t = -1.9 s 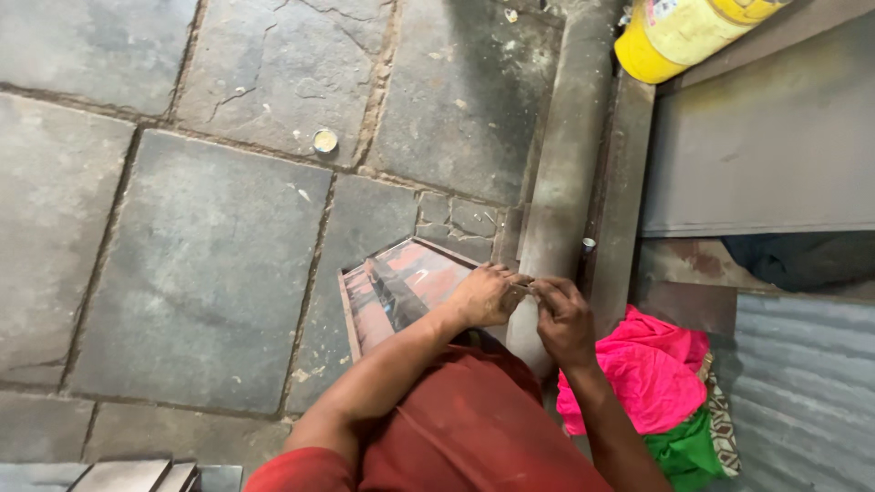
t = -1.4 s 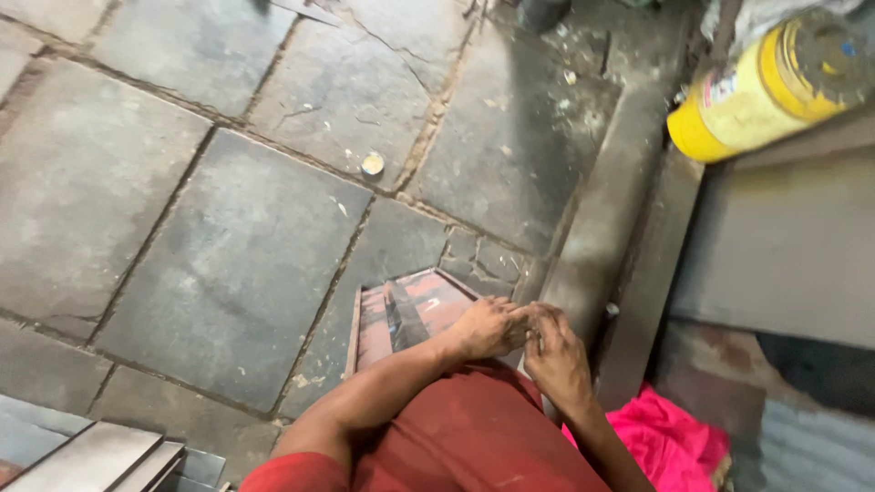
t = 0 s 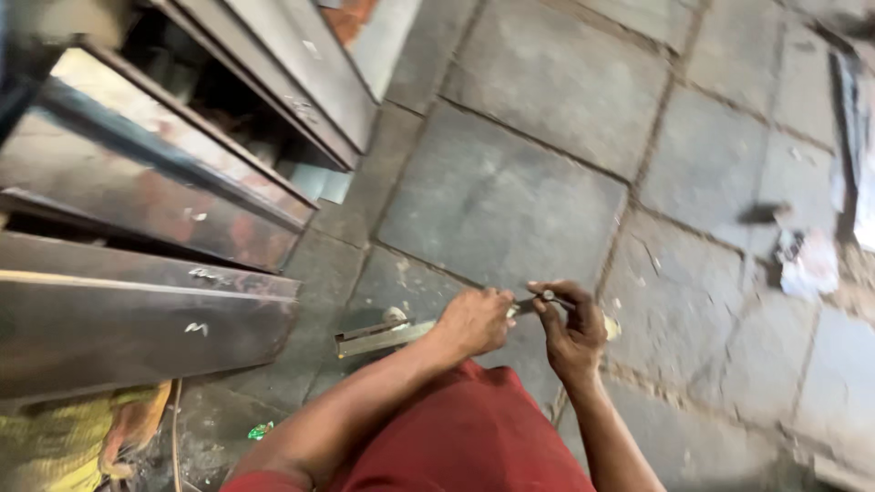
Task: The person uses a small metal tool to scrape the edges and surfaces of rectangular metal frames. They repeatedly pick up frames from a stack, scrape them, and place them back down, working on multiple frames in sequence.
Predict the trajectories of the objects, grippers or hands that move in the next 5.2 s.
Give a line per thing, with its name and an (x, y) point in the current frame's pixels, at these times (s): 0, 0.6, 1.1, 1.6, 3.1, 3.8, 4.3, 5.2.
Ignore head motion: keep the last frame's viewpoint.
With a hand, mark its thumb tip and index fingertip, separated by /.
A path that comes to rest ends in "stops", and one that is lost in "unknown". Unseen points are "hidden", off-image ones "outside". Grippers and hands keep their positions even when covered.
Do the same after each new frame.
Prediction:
small T-handled metal tool: (541, 299) (495, 130) (409, 47) (357, 104) (322, 108) (369, 114) (400, 94) (358, 193)
rusty rectangular metal frame: (407, 331) (343, 262) (234, 364) (167, 388) (256, 473) (203, 404) (176, 397) (134, 388)
left hand: (511, 322)/(503, 305) (403, 221)/(388, 216) (264, 291)/(254, 278) (150, 342)/(143, 336) outside (161, 420)/(136, 413) (118, 393)/(97, 389) (77, 228)/(52, 216)
right hand: (539, 303)/(551, 287) (498, 121)/(495, 109) (412, 33)/(405, 22) (350, 93)/(348, 87) (314, 103)/(309, 99) (362, 115)/(358, 111) (394, 91)/(392, 86) (351, 191)/(352, 182)

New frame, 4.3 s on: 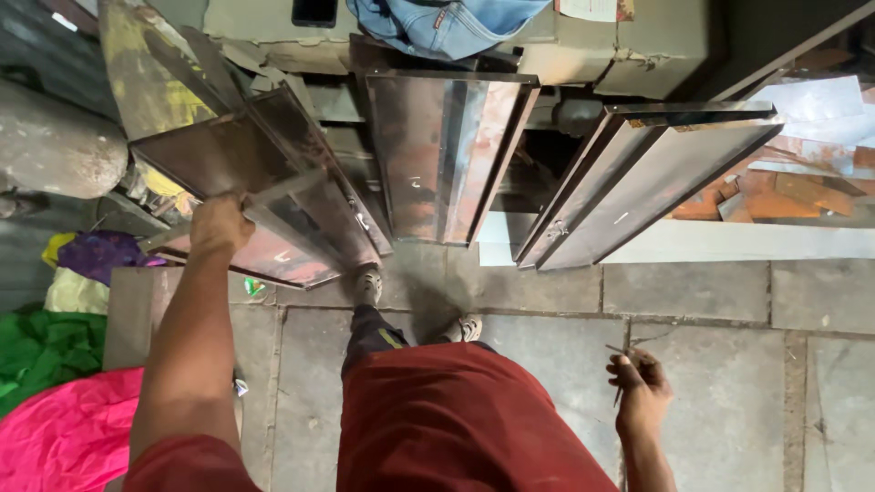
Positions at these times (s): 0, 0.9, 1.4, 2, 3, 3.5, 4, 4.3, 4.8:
small T-handled metal tool: (623, 366) (501, 379) (519, 436) (585, 459) (584, 424) (568, 411) outside outside outside
rusty rectangular metal frame: (262, 242) (510, 450) stops
rusty rectangular metal frame marked 2: (444, 157) (444, 157) (467, 192) (508, 218) (507, 307) (508, 299) (503, 352) (502, 378) (492, 428)
left hand: (247, 221)/(246, 200) (374, 133)/(377, 110) (442, 175)/(438, 154) (526, 292)/(514, 258) (540, 326)/(496, 357) (536, 405)/(575, 400) outside outside outside
right hand: (624, 360)/(629, 351) (500, 372)/(511, 365) (518, 430)/(528, 423) (588, 461)/(594, 459) (579, 433)/(592, 434) (560, 427)/(581, 421) outside outside outside

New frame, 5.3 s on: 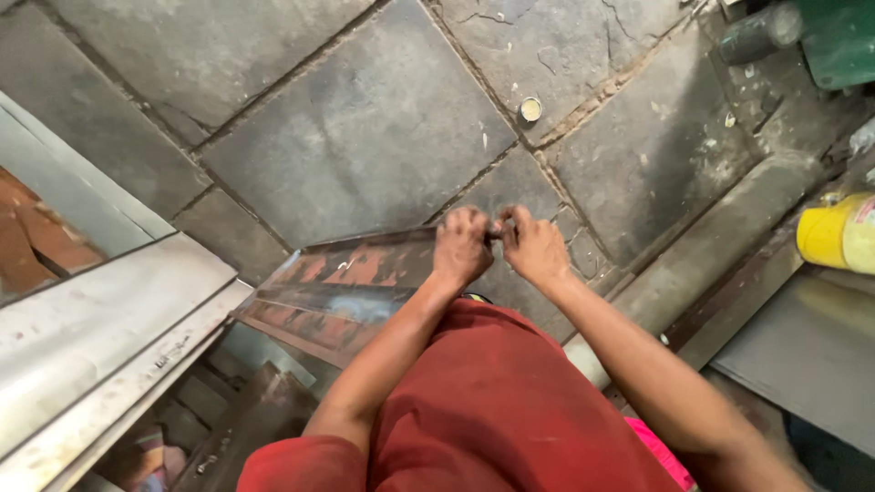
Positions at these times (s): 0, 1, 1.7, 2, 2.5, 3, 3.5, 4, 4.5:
small T-handled metal tool: (499, 232) (485, 194) (499, 158) (503, 135) (511, 91) (490, 91) (514, 98) (509, 108) (517, 109)
rusty rectangular metal frame marked 2: (349, 290) (376, 277) (367, 252) (367, 245) (389, 225) (381, 233) (392, 235) stops
left hand: (485, 232)/(482, 219) (470, 214)/(468, 193) (473, 172)/(477, 157) (484, 145)/(471, 117) (505, 108)/(506, 97) (476, 135)/(445, 118) (495, 127)/(488, 112) (484, 133)/(477, 123) (491, 136)/(485, 126)
right hand: (499, 220)/(503, 212) (502, 188)/(493, 170) (509, 150)/(510, 130) (511, 102)/(509, 107) (514, 81)/(506, 60) (519, 114)/(506, 78) (508, 63)/(506, 57) (505, 89)/(507, 79) (518, 81)/(517, 77)

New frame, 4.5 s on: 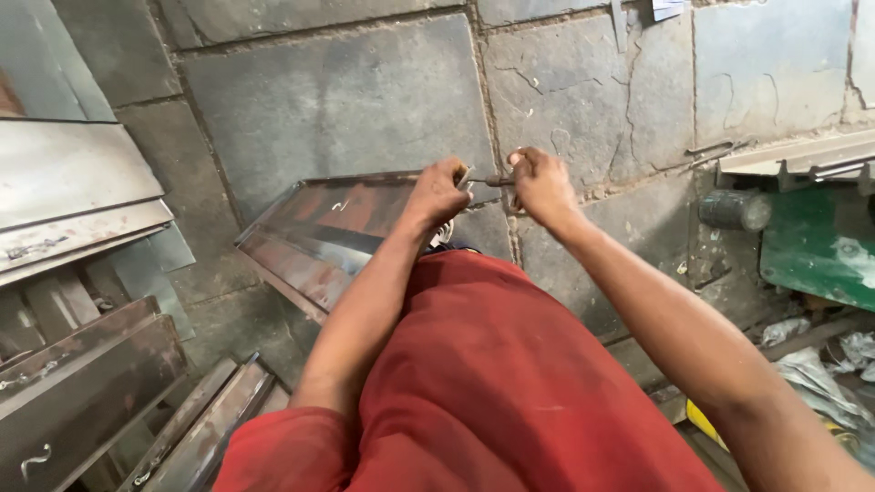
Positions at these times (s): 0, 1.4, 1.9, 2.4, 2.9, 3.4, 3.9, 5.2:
left hand: (465, 192)/(464, 179) (474, 195)/(476, 177) (471, 198)/(477, 181) (471, 198)/(476, 182) (473, 205)/(479, 189) (471, 201)/(475, 187) (468, 199)/(475, 185) (473, 203)/(470, 179)
right hand: (508, 157)/(511, 151) (513, 167)/(522, 162) (511, 168)/(517, 170) (514, 170)/(506, 177) (514, 170)/(514, 189) (517, 170)/(522, 191) (522, 183)/(528, 180) (519, 211)/(512, 188)

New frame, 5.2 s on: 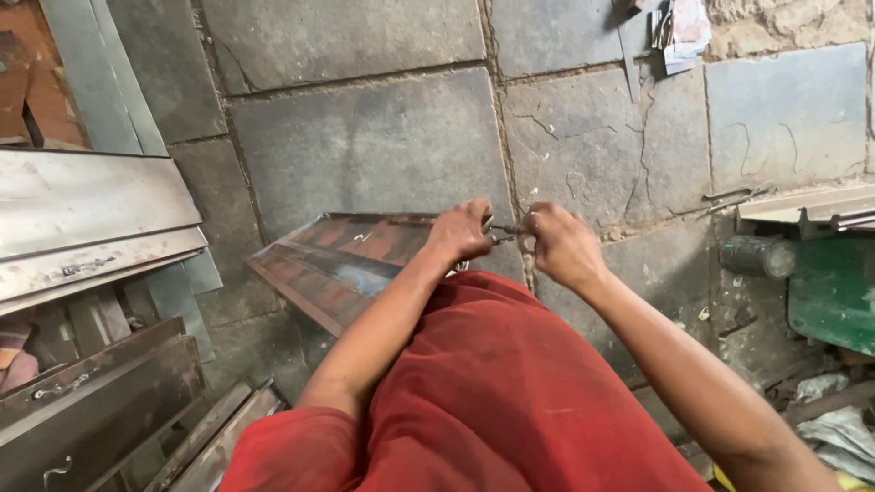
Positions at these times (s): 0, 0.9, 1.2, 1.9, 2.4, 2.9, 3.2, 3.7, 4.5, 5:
small T-handled metal tool: (513, 230) (516, 220) (513, 217) (513, 217) (509, 215) (504, 212) (495, 209) (498, 213) (499, 214) (492, 218)
left hand: (488, 238)/(486, 215) (505, 223)/(491, 211) (502, 221)/(485, 212) (498, 223)/(494, 218) (493, 225)/(492, 215) (485, 227)/(490, 221) (489, 228)/(486, 206) (484, 227)/(483, 218) (484, 226)/(488, 217) (488, 233)/(484, 217)
right hand: (531, 245)/(525, 224) (523, 230)/(523, 212) (522, 224)/(527, 205) (524, 215)/(513, 206) (525, 219)/(516, 211) (520, 215)/(505, 201) (511, 223)/(497, 205) (518, 225)/(501, 212) (510, 222)/(501, 209) (501, 227)/(494, 218)

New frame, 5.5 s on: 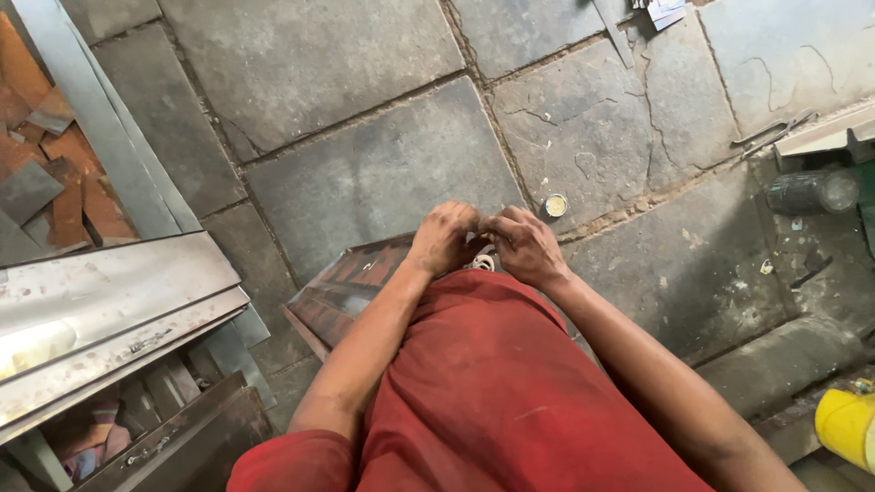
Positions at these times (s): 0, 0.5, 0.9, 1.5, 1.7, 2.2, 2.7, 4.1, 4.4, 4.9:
small T-handled metal tool: (483, 227) (526, 206) (515, 151) (510, 169) (508, 177) (502, 197) (378, 200) (303, 179) (300, 183) (314, 144)
rusty rectangular metal frame marked 2: (350, 290) (350, 287) (422, 236) (503, 126) (511, 124) (494, 166) (433, 179) (399, 205) (393, 203) (396, 196)
left hand: (492, 238)/(476, 225) (443, 231)/(434, 227) (318, 363)/(312, 309) (596, 176)/(563, 37) (595, 98)/(594, 70) (430, 190)/(427, 180) (373, 218)/(370, 208) (336, 169)/(323, 171) (325, 159)/(322, 160) (324, 161)/(304, 173)
right hand: (492, 235)/(483, 225) (521, 204)/(519, 194) (511, 158)/(502, 138) (379, 175)/(389, 172) (393, 185)/(396, 168) (516, 204)/(516, 186) (389, 200)/(386, 186) (286, 183)/(256, 167) (321, 176)/(281, 173) (318, 176)/(249, 179)

